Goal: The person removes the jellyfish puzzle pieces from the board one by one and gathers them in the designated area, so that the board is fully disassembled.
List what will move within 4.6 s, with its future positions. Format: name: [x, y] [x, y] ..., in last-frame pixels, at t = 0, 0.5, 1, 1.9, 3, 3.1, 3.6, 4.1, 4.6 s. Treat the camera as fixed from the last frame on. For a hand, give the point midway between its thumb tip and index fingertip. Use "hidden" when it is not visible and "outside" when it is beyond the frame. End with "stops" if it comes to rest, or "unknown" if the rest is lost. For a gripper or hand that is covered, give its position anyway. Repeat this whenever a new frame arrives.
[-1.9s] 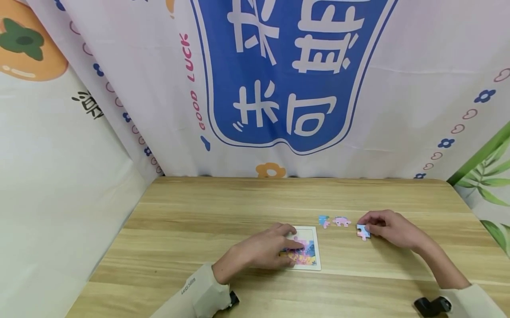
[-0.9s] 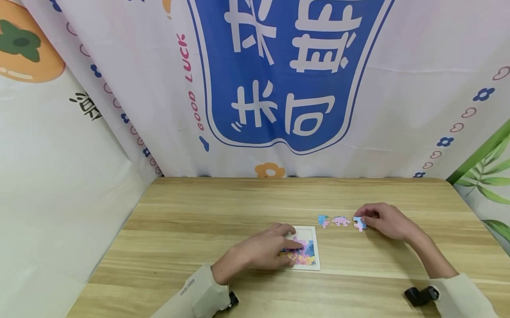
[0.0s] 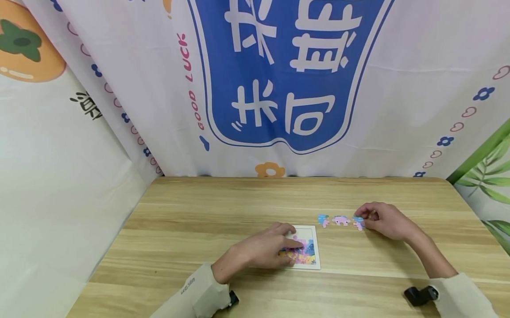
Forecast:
right hand: [351, 220] [352, 220] [342, 220] [294, 231] [279, 243] [279, 243] [279, 242] [278, 242] [276, 239]

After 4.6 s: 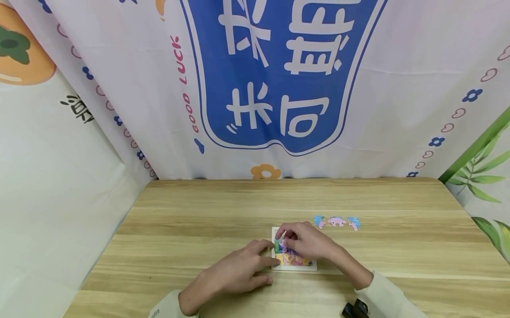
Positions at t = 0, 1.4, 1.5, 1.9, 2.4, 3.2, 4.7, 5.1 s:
green and pink puzzle piece: [280, 246] [286, 244] [289, 243] [307, 240] [323, 238] [321, 235] stops
right hand: [273, 241] [280, 239] [284, 238] [301, 235] [316, 234] [315, 231] [315, 233] [309, 233]

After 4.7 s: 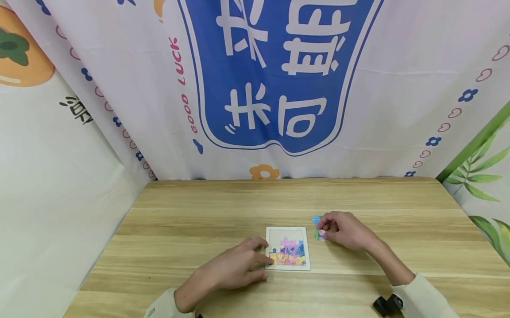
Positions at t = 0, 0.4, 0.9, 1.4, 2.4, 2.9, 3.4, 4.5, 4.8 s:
pink and purple jellyfish tentacle puzzle piece: [288, 246] [288, 246] [288, 246] [288, 246] [288, 245] [288, 244] [288, 243] [305, 243] [317, 241]
left hand: [264, 269] [264, 269] [270, 268] [272, 265] stops
right hand: [313, 232] [308, 233] [294, 237] [283, 241] [283, 244] [282, 243] [282, 238] [298, 235] [309, 232]

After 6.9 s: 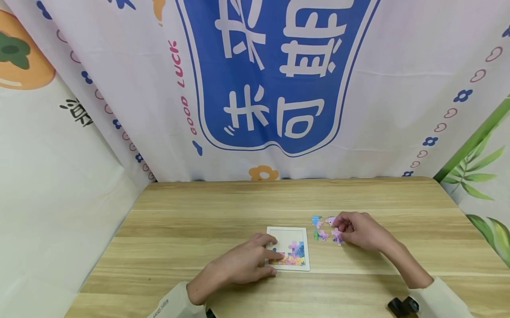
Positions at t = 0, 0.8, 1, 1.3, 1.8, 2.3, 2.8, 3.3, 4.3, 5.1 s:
left hand: [274, 264] [273, 264] [273, 264] [274, 264] [280, 264] [287, 264] stops
right hand: [329, 232] [328, 232] [328, 232] [321, 235] [305, 239] [295, 242] [292, 245] [291, 246] [290, 240] [299, 238]

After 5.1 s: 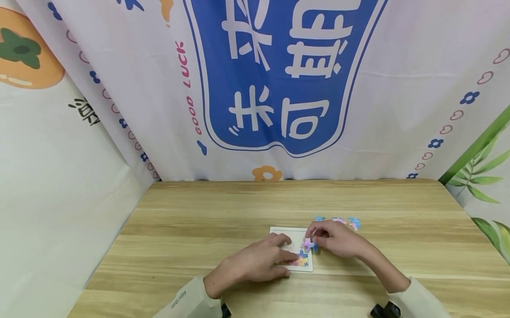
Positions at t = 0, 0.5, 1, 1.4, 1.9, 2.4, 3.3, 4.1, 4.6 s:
dark blue and pink edge puzzle piece: [311, 246] [326, 241] [342, 240] [355, 239] [358, 239] [357, 240] [356, 239] [356, 239] hidden
right hand: [303, 239] [317, 235] [334, 234] [346, 233] [349, 234] [348, 236] [349, 236] [349, 235] [333, 239]

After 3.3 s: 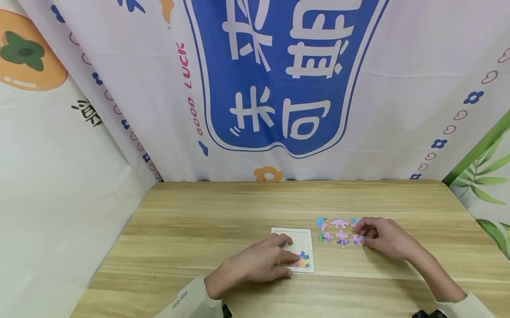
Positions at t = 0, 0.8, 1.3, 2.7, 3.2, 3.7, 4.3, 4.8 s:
left hand: [289, 265] [289, 265] [283, 261] [263, 274] [264, 276] stops
right hand: [351, 237] [351, 237] [335, 240] [280, 252] [274, 257] stops

